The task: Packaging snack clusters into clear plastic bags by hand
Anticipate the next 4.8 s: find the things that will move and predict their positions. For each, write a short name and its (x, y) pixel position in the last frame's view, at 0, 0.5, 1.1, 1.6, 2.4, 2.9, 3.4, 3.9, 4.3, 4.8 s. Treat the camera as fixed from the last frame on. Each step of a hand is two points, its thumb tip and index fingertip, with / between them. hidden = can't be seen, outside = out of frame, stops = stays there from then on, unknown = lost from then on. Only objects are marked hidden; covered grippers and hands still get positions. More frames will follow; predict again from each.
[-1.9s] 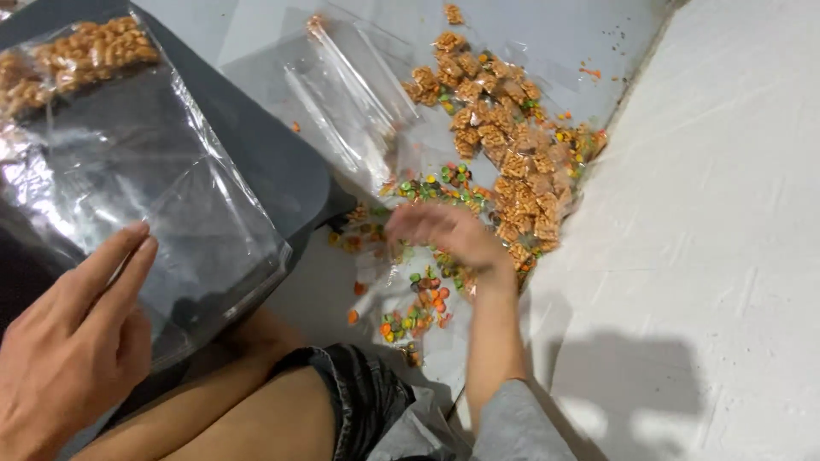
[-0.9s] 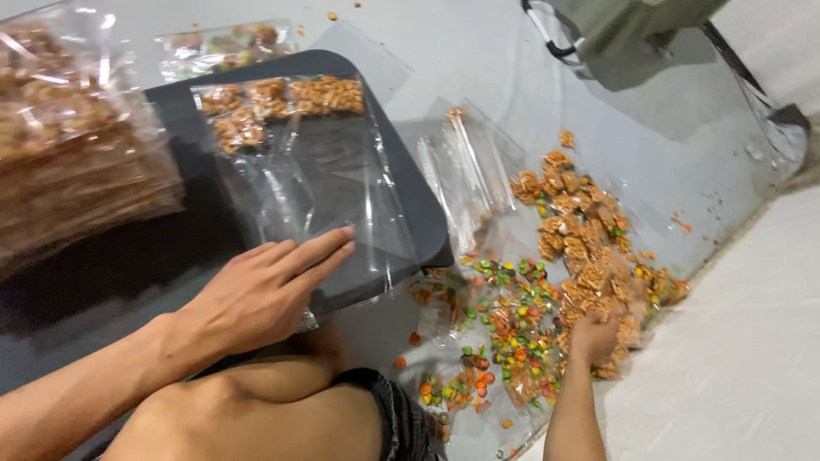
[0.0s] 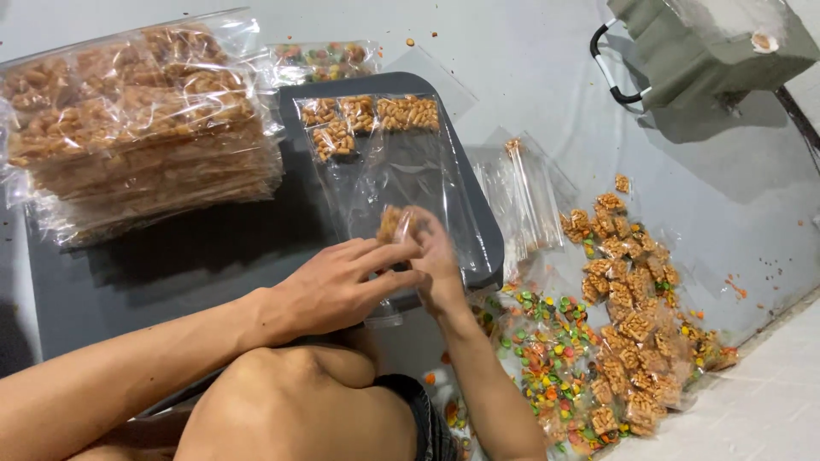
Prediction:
clear plastic bag of snack clusters: (388, 199) (385, 195) (388, 190) (420, 183) (406, 186) (411, 190) (419, 190) (404, 192) (401, 186) (403, 183)
wrapped brown snack cluster: (395, 225) (386, 165) (376, 151) (369, 139) stops
wrapped brown snack cluster: hidden hidden hidden hidden hidden (622, 333) (522, 330) (416, 168) (412, 136) (397, 145)
left hand: (391, 270)/(420, 274) (389, 265)/(419, 275) (393, 259)/(417, 272) (376, 279)/(421, 266) (353, 265)/(384, 269) (357, 273)/(390, 275) (387, 281)/(422, 278) (394, 270)/(423, 277) (394, 270)/(414, 280) (365, 280)/(401, 274)
right hand: (395, 239)/(412, 207) (388, 179)/(394, 156) (386, 165)/(374, 145) (373, 190)/(367, 140) (585, 344)/(592, 327) (610, 323)/(610, 324) (523, 345)/(535, 345) (384, 206)/(411, 172) (377, 169)/(381, 141) (390, 240)/(393, 201)

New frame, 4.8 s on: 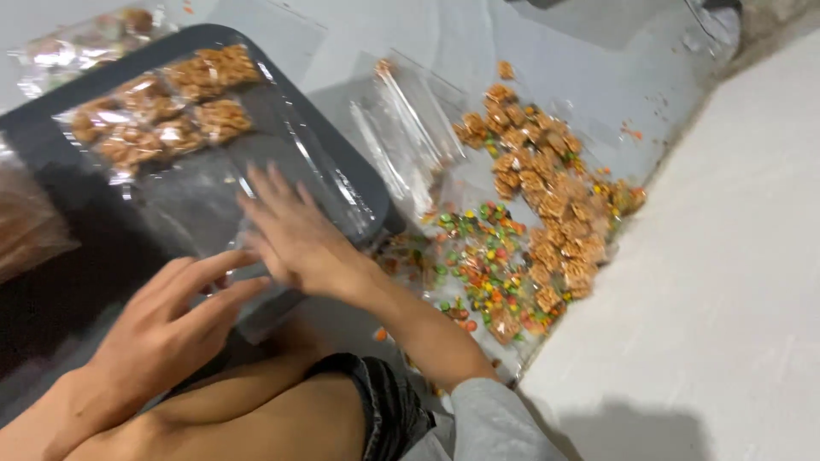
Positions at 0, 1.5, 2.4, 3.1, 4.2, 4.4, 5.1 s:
clear plastic bag of snack clusters: (218, 179) (210, 212) (197, 195) (186, 214) (165, 215) (213, 208) (228, 174)
wrapped brown snack cluster: hidden (538, 217) (439, 237) stops
wrapped brown snack cluster: hidden hidden (500, 185) (208, 252) (186, 144) (186, 144) (233, 121)
left hand: (225, 301)/(259, 281) (250, 309)/(272, 296) (231, 289)/(264, 289) (228, 289)/(259, 286) (214, 305)/(250, 292) (163, 280)/(191, 240) (176, 215)/(176, 207)
right hand: (253, 241)/(243, 196) (533, 222)/(546, 216) (510, 192)/(517, 190) (291, 285)/(267, 247) (266, 259)/(248, 222) (391, 260)/(354, 251) (300, 152)/(285, 142)

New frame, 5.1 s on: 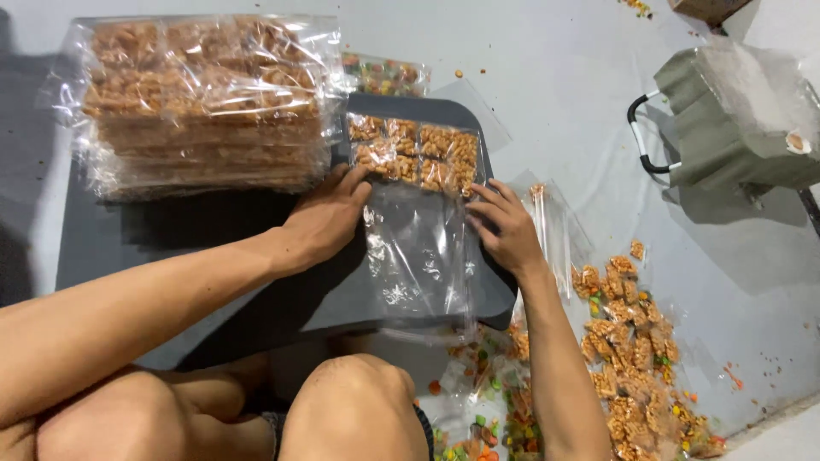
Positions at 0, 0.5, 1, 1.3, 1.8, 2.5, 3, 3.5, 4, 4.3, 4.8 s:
clear plastic bag of snack clusters: (415, 205) (426, 201) (425, 178) (425, 175) (425, 179) (439, 206) (430, 256) (388, 292) (363, 305) (326, 287) (212, 256)
left hand: (353, 210)/(355, 203) (360, 205)/(361, 185) (371, 172)/(363, 172) (369, 167)/(359, 148) (380, 153)/(368, 148) (383, 164)/(368, 148) (358, 225)/(400, 206) (315, 256)/(339, 236) (288, 315)/(285, 283) (234, 283)/(231, 268) (122, 242)/(107, 227)
right hand: (469, 216)/(467, 204) (492, 189)/(486, 194) (486, 203)/(491, 192) (495, 171)/(501, 163) (480, 162)/(497, 162) (508, 189)/(534, 179) (510, 241)/(506, 234) (463, 308)/(461, 260) (433, 310)/(426, 303) (401, 266)/(394, 260) (299, 234)/(307, 226)

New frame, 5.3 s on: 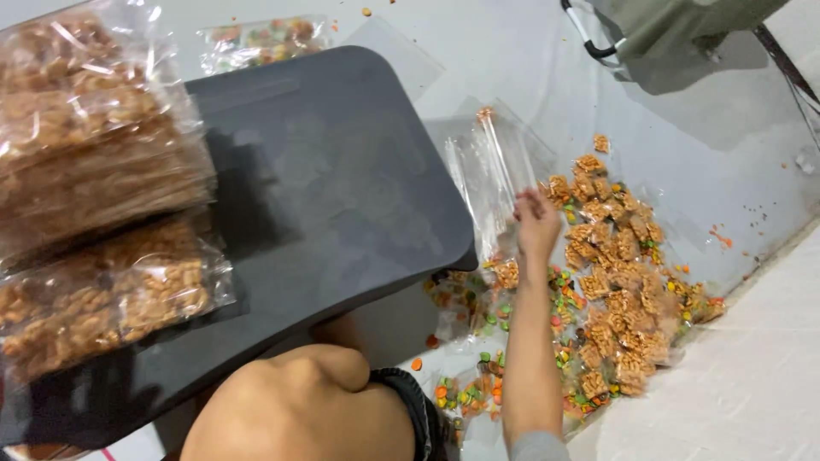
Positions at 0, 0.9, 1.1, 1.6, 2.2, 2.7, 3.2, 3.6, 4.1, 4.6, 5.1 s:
clear plastic bag: (493, 186) (494, 186) (499, 186) (518, 190) (483, 253) (471, 223) (463, 202) (369, 174) (344, 184) (345, 187) (337, 193)
left hand: (17, 335)/(18, 313) (305, 324)/(309, 282) (313, 308)/(316, 267) (371, 239)/(377, 197) (457, 206)/(462, 204) (434, 192)/(430, 188) (353, 134)/(360, 136) (409, 233)/(442, 210) (358, 240)/(350, 237) (344, 247)/(360, 238) (359, 261)/(358, 259)
right hand: (520, 202)/(528, 190) (525, 188)/(517, 193) (535, 189)/(520, 194) (554, 154)/(540, 178) (496, 223)/(490, 223) (511, 274)/(513, 261) (563, 263)/(564, 262) (469, 255)/(474, 251) (393, 264)/(401, 259) (415, 249)/(409, 244) (382, 270)/(382, 267)

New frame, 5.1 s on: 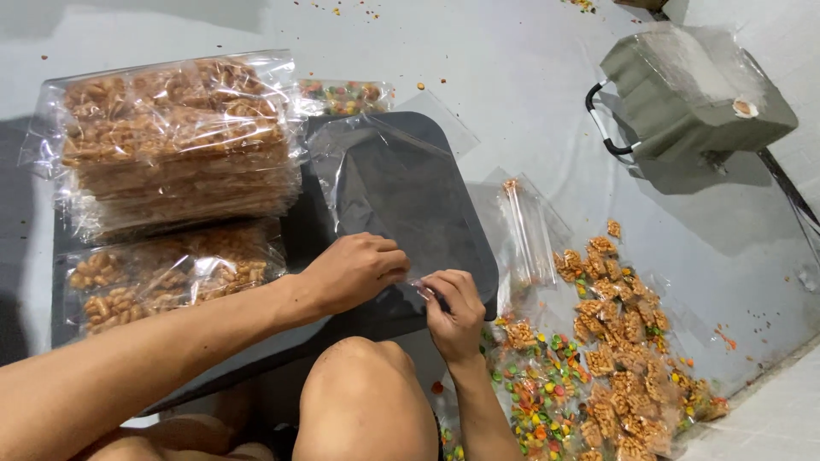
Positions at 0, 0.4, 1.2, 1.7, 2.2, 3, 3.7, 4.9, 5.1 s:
clear plastic bag: (391, 211) (395, 213) (393, 215) (388, 219) (394, 216) (387, 212) (411, 207) (430, 213) (431, 215)
left hand: (402, 272)/(401, 271) (395, 279)/(389, 270) (377, 287)/(376, 283) (380, 300)/(377, 271) (391, 265)/(388, 257) (406, 260)/(417, 263) (413, 275)/(432, 284) (406, 260)/(427, 252) (402, 261)/(433, 253)
right hand: (420, 284)/(422, 281) (419, 303)/(414, 287) (400, 308)/(387, 307) (402, 318)/(398, 312) (399, 303)/(392, 301) (342, 175)/(379, 134) (351, 152)/(416, 108) (425, 343)/(412, 312) (546, 330)/(540, 311)

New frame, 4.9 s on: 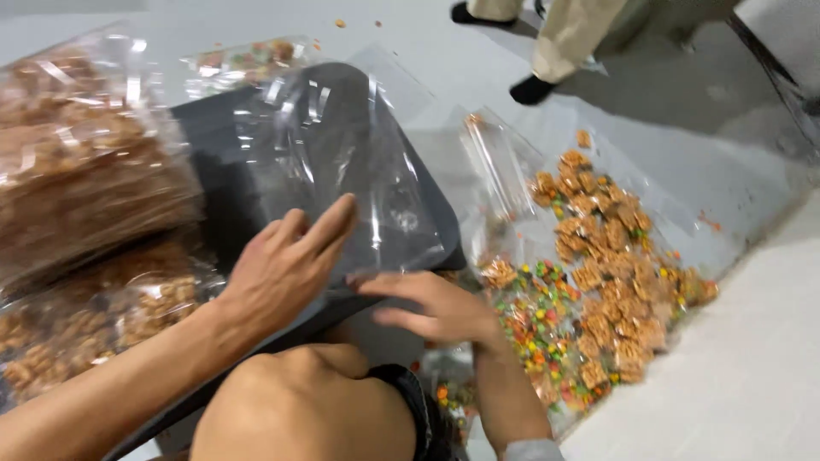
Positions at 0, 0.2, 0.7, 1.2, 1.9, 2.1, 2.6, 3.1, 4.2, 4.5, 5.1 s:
clear plastic bag: (340, 179) (344, 181) (331, 166) (325, 171) (309, 176) (320, 189) (321, 175) (330, 166) (345, 181) (345, 176) (335, 187)
wrapped brown snack cluster: hidden hidden (568, 226) (569, 215) (378, 261) (308, 216) (264, 144) (269, 130) (280, 112) stops
left hand: (326, 237)/(348, 223) (325, 239)/(357, 222) (304, 250)/(349, 215) (301, 259)/(346, 219) (326, 282)/(371, 229) (345, 294)/(388, 247) (361, 308)/(400, 260) (361, 298)/(406, 256) (320, 277)/(379, 237) (314, 290)/(374, 244) (319, 277)/(375, 230)
right hand: (374, 317)/(353, 289) (513, 266)/(505, 249) (564, 228)/(576, 227) (567, 224)/(568, 222) (380, 259)/(371, 223) (330, 221)/(329, 189) (295, 143)/(292, 138) (298, 149)/(287, 111) (551, 239)/(549, 229) (564, 220)/(575, 231) (576, 234)/(585, 224)

